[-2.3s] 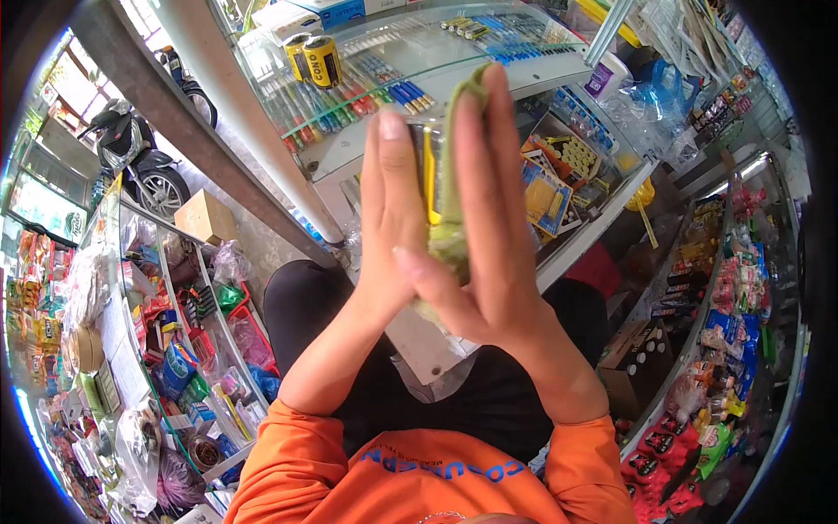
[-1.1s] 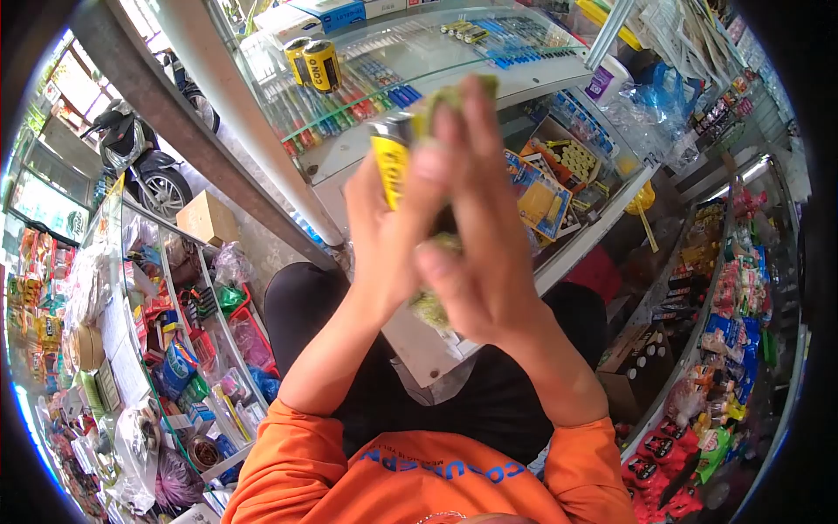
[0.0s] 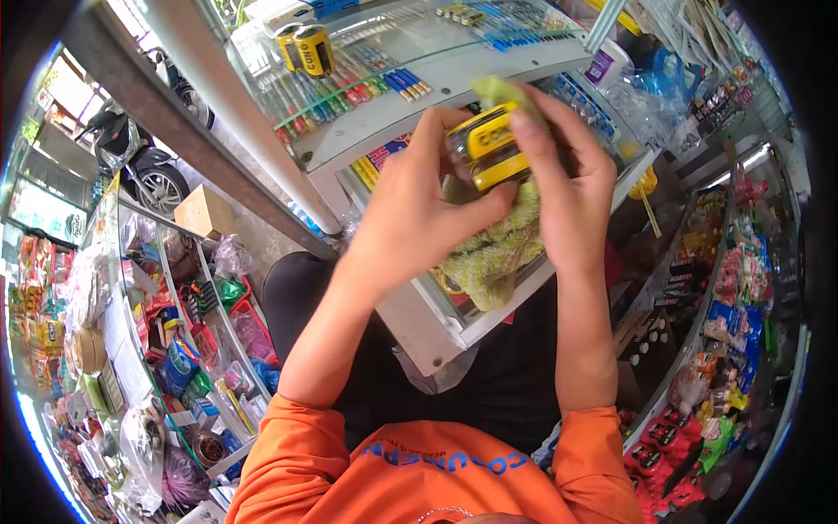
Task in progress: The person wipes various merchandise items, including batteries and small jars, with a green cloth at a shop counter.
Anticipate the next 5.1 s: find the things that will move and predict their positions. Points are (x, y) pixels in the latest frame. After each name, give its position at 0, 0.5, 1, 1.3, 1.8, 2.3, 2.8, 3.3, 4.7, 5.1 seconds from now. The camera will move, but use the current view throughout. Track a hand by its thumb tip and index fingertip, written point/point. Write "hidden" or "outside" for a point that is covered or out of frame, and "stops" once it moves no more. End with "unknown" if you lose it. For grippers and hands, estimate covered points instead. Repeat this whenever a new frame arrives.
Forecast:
green cloth: (495, 236) (535, 208) (548, 213) (576, 196) (604, 181) (537, 200) (467, 104) (496, 105) (525, 109) (513, 175)
yellow battery two-pack: (494, 145) (435, 63) (394, 42) (374, 34) stops
yellow battery two-pack: hidden (451, 270) (451, 270) (451, 270) (457, 258) (527, 152) (490, 107) (443, 59) (475, 153) (407, 139)
left hand: (504, 192)/(469, 127) (443, 21)/(417, 7) (439, 44)/(442, 26) (453, 98)/(472, 67) (466, 272)/(458, 213) (562, 144)/(473, 50) (375, 66)/(458, 59) (383, 71)/(447, 67) (412, 94)/(478, 88) (389, 103)/(442, 94)
right hand: (524, 116)/(518, 92) (581, 118)/(570, 103) (593, 130)/(577, 114) (648, 126)/(635, 111) (688, 142)/(679, 123) (578, 112)/(569, 79) (399, 210)/(413, 104) (412, 243)/(430, 104) (514, 135)/(536, 66) (391, 231)/(431, 95)

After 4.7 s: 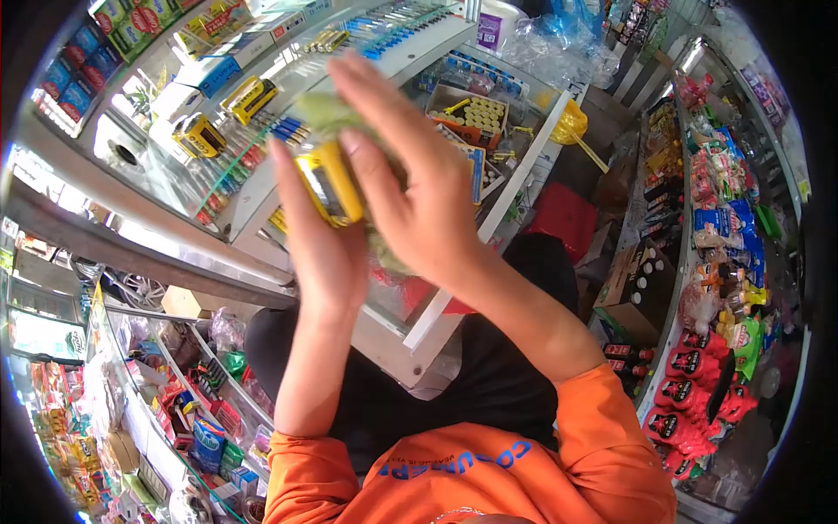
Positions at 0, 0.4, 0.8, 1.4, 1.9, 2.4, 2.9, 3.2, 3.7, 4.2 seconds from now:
green cloth: (343, 124) (336, 194) (280, 224) (346, 159) (361, 165) (346, 173) (341, 177) (341, 176) (413, 141) (466, 152)
yellow battery two-pack: (329, 181) (277, 190) (279, 199) hidden hidden (306, 179) (321, 174) (312, 174) (393, 202) (282, 84)
left hand: (260, 155)/(322, 118) (254, 167)/(305, 134) (246, 164)/(302, 140) (319, 173)/(330, 150) (277, 158)/(330, 133) (239, 159)/(286, 131) (259, 151)/(320, 135) (272, 148)/(344, 139) (380, 183)/(361, 139) (290, 97)/(285, 65)
right hand: (349, 150)/(331, 83) (273, 277)/(254, 159) (288, 277)/(242, 151) (362, 182)/(366, 110) (381, 196)/(351, 153) (369, 171)/(360, 116) (363, 198)/(339, 143) (366, 197)/(324, 151) (454, 143)/(402, 97) (518, 135)/(484, 75)

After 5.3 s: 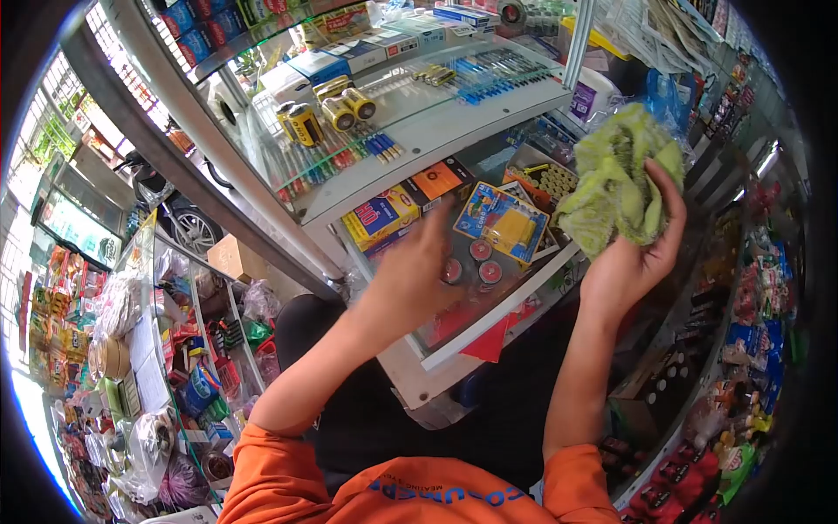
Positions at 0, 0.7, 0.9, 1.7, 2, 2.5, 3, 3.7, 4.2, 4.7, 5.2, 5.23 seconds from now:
green cloth: (615, 181) (477, 158) (439, 170) (441, 172) (396, 167) (390, 169) (414, 182) (395, 195) (443, 148) (434, 161) (418, 195) (410, 196)
dark battery two-pack with red tops: (449, 267) (437, 236) (432, 225) (438, 234) (425, 230) (404, 223) (422, 234) (379, 174) (444, 187) (470, 205) (392, 180) (382, 183)
left hand: (464, 289)/(448, 201) (439, 180)/(461, 169) (404, 176)/(444, 168) (399, 192)/(437, 185) (377, 193)/(415, 190) (367, 200)/(402, 192) (396, 201)/(402, 178) (377, 190)/(379, 160) (433, 223)/(402, 159) (449, 237)/(424, 166) (374, 196)/(400, 169) (363, 192)/(393, 165)
right hand: (630, 190)/(649, 163) (464, 208)/(462, 149) (448, 218)/(445, 161) (447, 209)/(459, 158) (412, 227)/(428, 139) (413, 213)/(413, 144) (450, 199)/(450, 150) (409, 226)/(417, 163) (465, 206)/(457, 169) (495, 192)/(466, 165) (454, 206)/(452, 151) (440, 216)/(444, 156)

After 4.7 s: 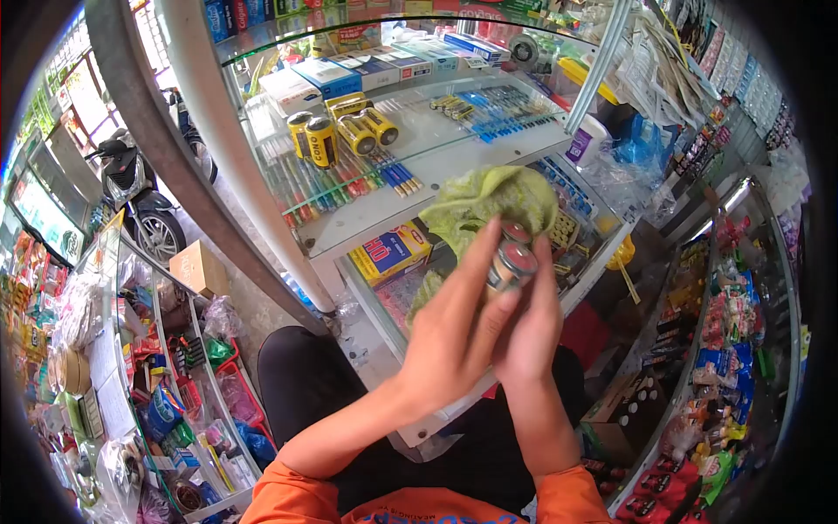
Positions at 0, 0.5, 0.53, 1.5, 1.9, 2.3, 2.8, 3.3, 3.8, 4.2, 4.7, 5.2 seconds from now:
green cloth: (478, 207) (472, 246) (466, 246) (499, 304) (487, 265) (542, 247) (578, 246) (646, 248) (533, 212) (531, 198) (474, 222) (451, 226)
dark battery two-pack with red tops: (512, 257) (437, 224) (428, 227) (481, 243) (426, 202) (461, 109) (444, 107) (430, 106) stops
dark battery two-pack with red tops: hidden hidden hidden hidden hidden hidden hidden (501, 309) (489, 196) (526, 251) (440, 229) (414, 233)
left hand: (502, 291)/(483, 216) (434, 244)/(445, 212) (423, 239)/(439, 207) (491, 285)/(465, 242) (460, 237)/(435, 205) (467, 131)/(448, 102) (457, 120)/(456, 90) (506, 331)/(495, 277) (522, 229)/(498, 188) (526, 256)/(513, 216) (413, 212)/(453, 195) (389, 217)/(432, 203)
right hand: (542, 247)/(506, 214) (518, 264)/(503, 201) (507, 274)/(496, 206) (549, 236)/(523, 213) (549, 234)/(514, 219) (625, 225)/(602, 202) (661, 240)/(646, 216) (712, 285)/(709, 245) (540, 275)/(522, 222) (556, 248)/(538, 219) (483, 263)/(486, 206) (445, 278)/(453, 235)

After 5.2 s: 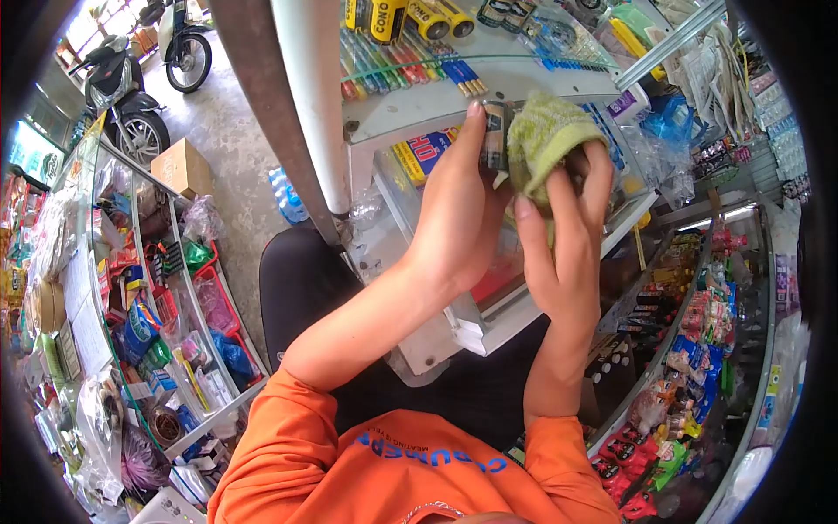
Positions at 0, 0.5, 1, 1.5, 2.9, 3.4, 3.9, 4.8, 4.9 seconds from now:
green cloth: (547, 141) (556, 142) (637, 253) (653, 375) (518, 190) (482, 187) (506, 196) (529, 197) (537, 183)
dark battery two-pack with red tops: (495, 138) (485, 160) (498, 226) (539, 322) (510, 116) (453, 107) (467, 125) (492, 149) (503, 145)
left hand: (473, 111)/(520, 111) (468, 128)/(503, 122) (498, 202)/(531, 182) (527, 294)/(572, 278) (475, 98)/(522, 106) (425, 98)/(460, 86) (443, 92)/(480, 89) (518, 111)/(534, 138) (505, 106)/(536, 138)
right hand: (526, 197)/(547, 152) (549, 189)/(570, 152) (580, 294)/(604, 264) (587, 366)/(644, 350) (530, 175)/(545, 156) (480, 174)/(486, 154) (520, 134)/(529, 117) (550, 136)/(553, 108) (560, 133)/(562, 107)

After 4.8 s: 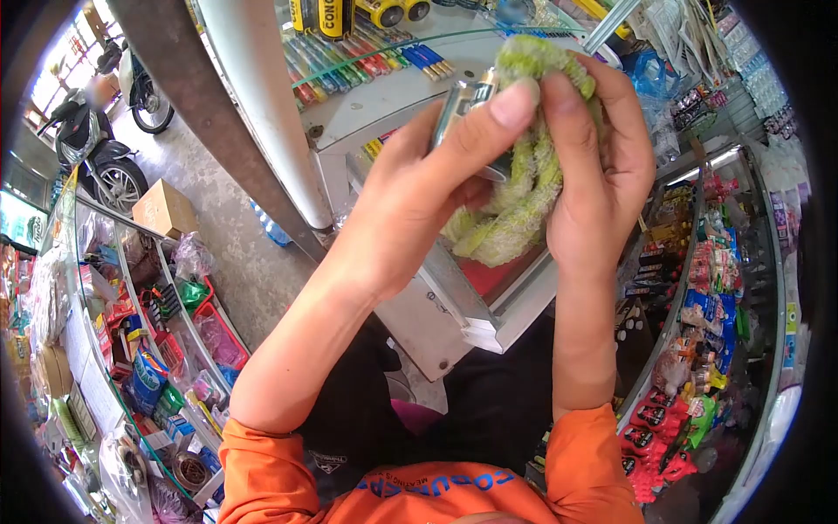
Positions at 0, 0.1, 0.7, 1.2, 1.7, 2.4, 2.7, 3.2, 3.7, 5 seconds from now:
green cloth: (526, 170) (532, 152) (491, 189) (493, 183) (517, 176) (527, 183) (513, 175) (486, 191) (494, 233) (494, 233)
dark battery two-pack with red tops: (471, 124) (484, 119) (438, 93) (437, 86) (450, 100) (449, 97) (459, 89) (437, 78) (468, 104) hidden
left hand: (495, 73)/(516, 107) (479, 71)/(518, 107) (392, 43)/(468, 65) (381, 62)/(448, 75) (427, 67)/(463, 73) (486, 113)/(467, 64) (449, 74)/(440, 62) (430, 60)/(428, 50) (500, 120)/(440, 47) (472, 107)/(475, 77)
right hand: (535, 99)/(532, 68) (547, 93)/(543, 64) (486, 151)/(492, 118) (479, 139)/(482, 109) (532, 98)/(534, 77) (549, 97)/(560, 67) (539, 103)/(552, 76) (511, 138)/(525, 113) (468, 153)/(486, 55) (506, 184)/(525, 173)

